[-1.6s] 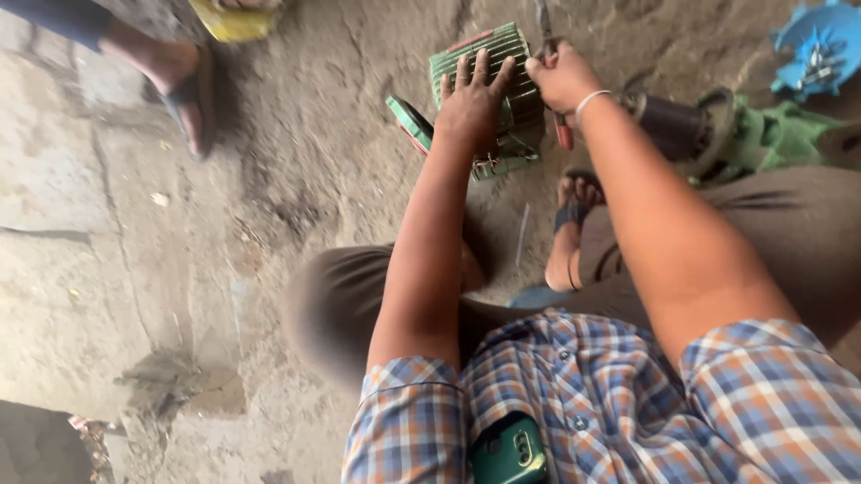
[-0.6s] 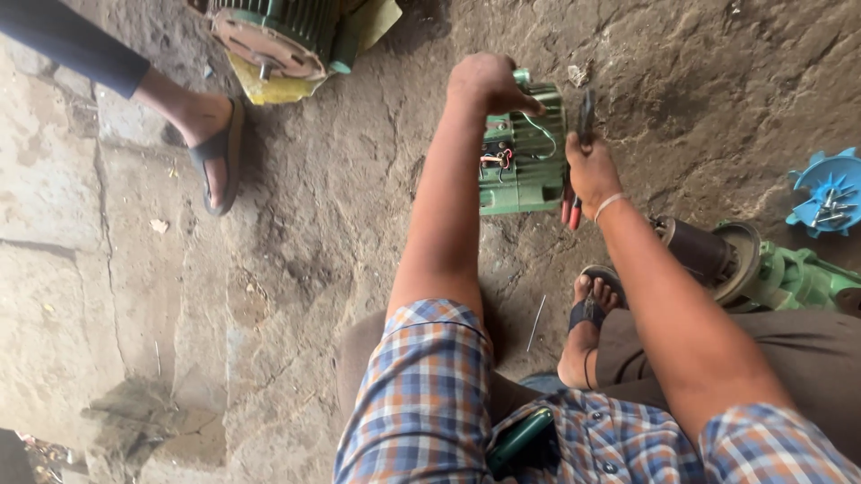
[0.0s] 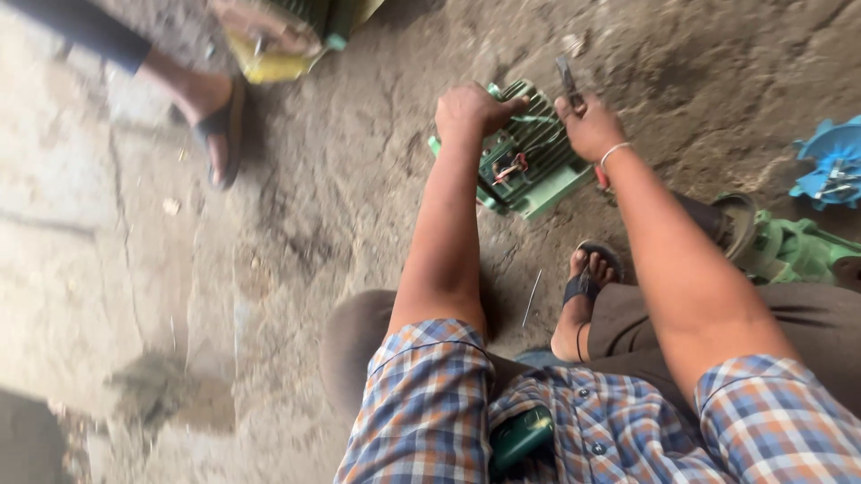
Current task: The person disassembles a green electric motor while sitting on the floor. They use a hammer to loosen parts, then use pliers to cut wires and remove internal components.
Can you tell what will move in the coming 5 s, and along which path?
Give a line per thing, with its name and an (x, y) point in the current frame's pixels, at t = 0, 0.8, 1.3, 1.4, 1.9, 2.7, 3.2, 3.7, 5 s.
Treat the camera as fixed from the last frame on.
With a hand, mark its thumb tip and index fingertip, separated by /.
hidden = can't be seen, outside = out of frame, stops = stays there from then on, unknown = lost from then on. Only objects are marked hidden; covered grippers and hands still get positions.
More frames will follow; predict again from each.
green ribbed motor housing: (522, 153) (564, 150) (530, 168) (538, 167) (528, 165) (533, 159) (535, 160) (528, 167) (538, 167)
red-handled pliers: (581, 118) (630, 156) (598, 148) (604, 163) (647, 175) (607, 225) (606, 232) (604, 239) (594, 227)
left hand: (530, 106)/(482, 113) (590, 115)/(544, 91) (550, 124)/(504, 100) (561, 126)/(528, 87) (442, 174)/(435, 163) (457, 185)/(458, 175) (462, 179)/(463, 170) (471, 155)/(467, 149) (519, 142)/(528, 146)
right hand: (555, 100)/(573, 111) (607, 127)/(610, 140) (567, 127)/(584, 133) (579, 134)/(594, 145) (623, 155)/(627, 153) (606, 240)/(595, 210) (599, 257)/(590, 220) (594, 253)/(587, 227) (583, 247)/(576, 217)

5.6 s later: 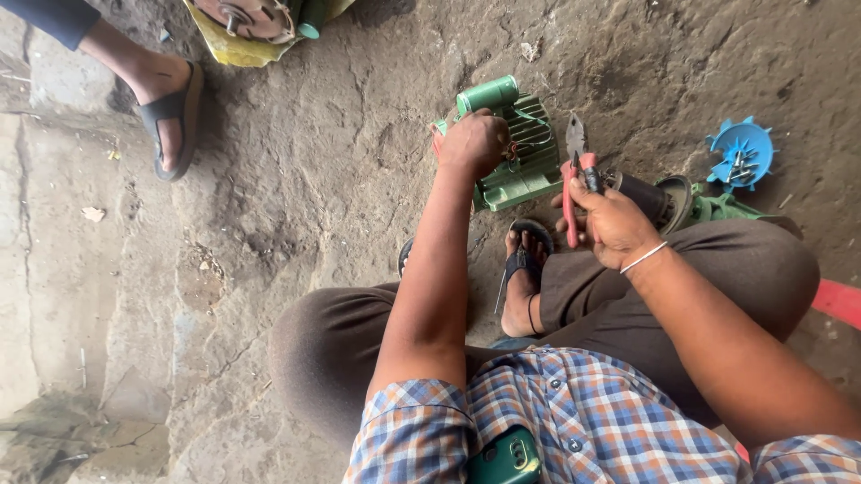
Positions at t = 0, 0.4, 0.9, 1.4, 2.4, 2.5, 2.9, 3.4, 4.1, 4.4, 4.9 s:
red-handled pliers: (580, 175) (536, 205) (548, 178) (546, 170) (525, 203) (527, 206) (519, 165) (575, 173) (529, 221) (524, 207) (524, 220)
left hand: (499, 140)/(505, 140) (482, 109)/(483, 99) (492, 95)/(486, 81) (490, 92)/(484, 76) (482, 102)/(476, 85) (483, 97)/(476, 80) (470, 90)/(473, 71) (481, 149)/(478, 136) (480, 151)/(480, 149) (486, 166)/(482, 147) (480, 150)/(482, 136)
right hand: (572, 186)/(559, 195) (536, 225)/(532, 223) (549, 182)/(555, 203) (532, 182)/(550, 192) (523, 229)/(542, 210) (525, 228)/(545, 207) (557, 165)/(549, 141) (570, 188)/(559, 192) (524, 238)/(527, 244) (517, 226)/(518, 233) (519, 234)/(521, 242)

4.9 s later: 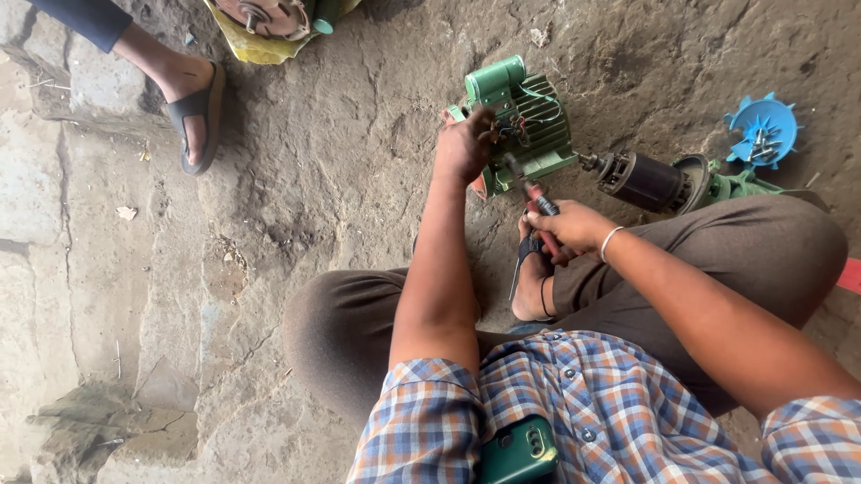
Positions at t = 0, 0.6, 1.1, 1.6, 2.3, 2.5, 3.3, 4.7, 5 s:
red-handled pliers: (537, 202) (536, 203) (536, 202) (517, 199) (499, 198) (548, 187) (546, 150) (550, 128) (553, 136)
left hand: (491, 134)/(493, 119) (482, 139)/(494, 110) (492, 132)/(494, 125) (458, 67)/(472, 40) (434, 65)/(447, 25) (442, 54)/(454, 12) (454, 57)/(463, 6) (472, 81)/(483, 46) (469, 79)/(476, 39)
right hand: (532, 215)/(534, 223) (528, 212)/(532, 227) (528, 217)/(534, 229) (515, 210)/(509, 218) (502, 205)/(489, 214) (542, 211)/(542, 209) (543, 175)/(556, 173) (578, 143)/(568, 113) (572, 161)/(574, 133)

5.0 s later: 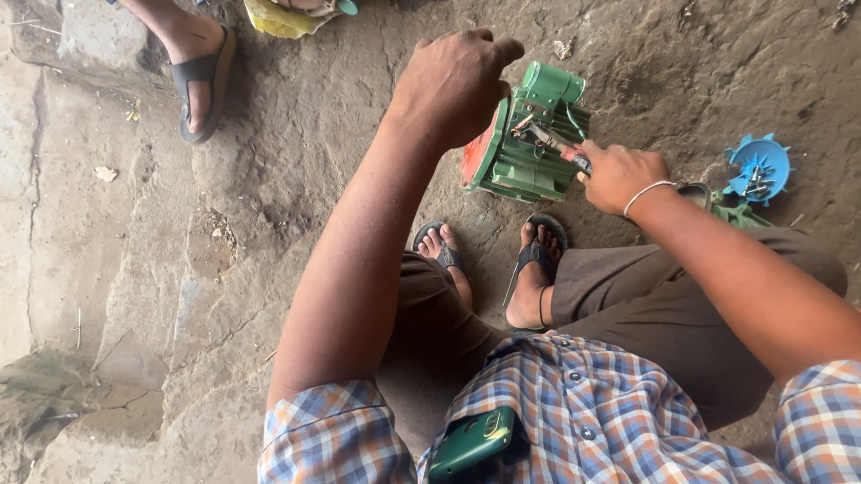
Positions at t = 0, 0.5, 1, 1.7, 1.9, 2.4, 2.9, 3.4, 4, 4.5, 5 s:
green ribbed motor housing: (526, 136) (519, 140) (531, 139) (541, 136) (540, 137) (533, 143) (533, 128) (550, 145) stops
red-handled pliers: (568, 152) (555, 152) (556, 155) (578, 198) (584, 192) (607, 127) (620, 169) (634, 218) (567, 230) (567, 229) (559, 229)
left hand: (506, 86)/(518, 47) (509, 83)/(525, 48) (513, 105)/(516, 93) (534, 96)/(542, 48) (530, 97)/(531, 65) (485, 127)/(469, 111) (501, 125)/(476, 76) (522, 178)/(498, 84) (535, 145)/(514, 103) (505, 154)/(511, 149) (522, 164)/(524, 156)
right hand: (585, 179)/(589, 151) (576, 178)/(578, 148) (572, 187)/(577, 152) (555, 186)/(559, 196) (553, 181)/(556, 191) (567, 141)/(581, 147) (577, 126)/(592, 122) (612, 234)/(613, 230) (553, 251)/(547, 238) (551, 247)/(549, 238) (548, 241)/(542, 241)

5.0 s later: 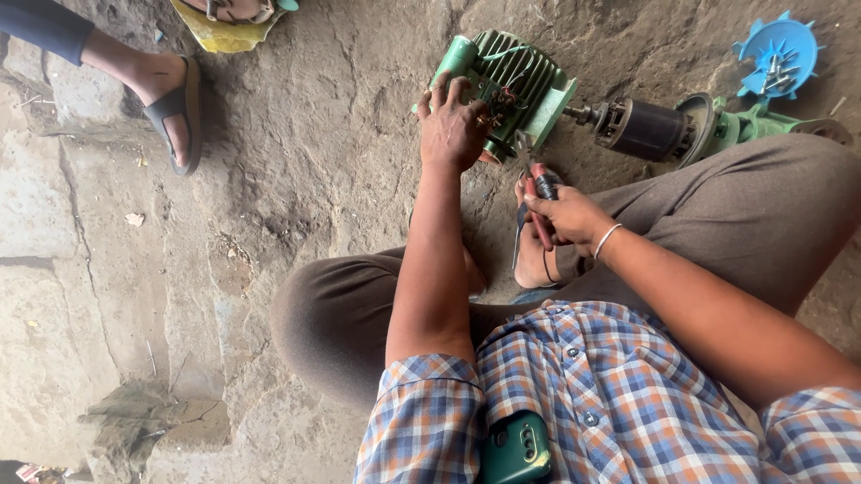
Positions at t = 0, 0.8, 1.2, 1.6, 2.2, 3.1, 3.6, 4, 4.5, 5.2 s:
green ribbed motor housing: (504, 95) (509, 95) (493, 105) (492, 107) (498, 105) stops
red-handled pliers: (538, 186) (513, 182) (519, 187) (526, 184) (528, 180) (533, 179) (533, 180) (529, 180) (529, 181) (522, 175)
left hand: (484, 128)/(485, 119) (475, 72)/(445, 29) (458, 112)/(418, 96) (460, 111)/(419, 99) (466, 115)/(421, 101) (494, 121)/(454, 86) (487, 131)/(479, 129) (486, 137)/(476, 131) (466, 139)/(467, 131) (467, 149)/(471, 132)
right hand: (527, 200)/(524, 201) (524, 181)/(494, 190) (528, 188)/(502, 195) (539, 183)/(512, 194) (538, 177)/(510, 186) (543, 171)/(518, 198) (542, 169)/(518, 199) (537, 170)/(511, 197) (540, 164)/(511, 188) (523, 157)/(511, 175)

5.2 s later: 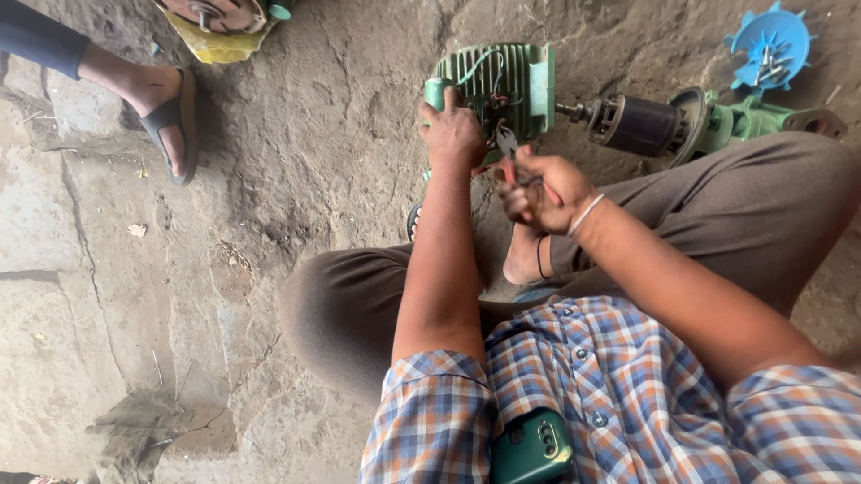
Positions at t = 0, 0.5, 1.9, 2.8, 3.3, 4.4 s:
red-handled pliers: (518, 169) (545, 152) (523, 183) (518, 174) (540, 156) (526, 180)
left hand: (463, 146)/(466, 130) (468, 135)/(472, 126) (463, 130)/(463, 122) (464, 129)/(469, 122) (464, 127)/(467, 125) (471, 133)/(468, 120)
right hand: (519, 152)/(507, 169) (559, 176)/(563, 153) (531, 176)/(510, 195) (529, 154)/(504, 179) (548, 185)/(563, 165) (524, 177)/(520, 202)

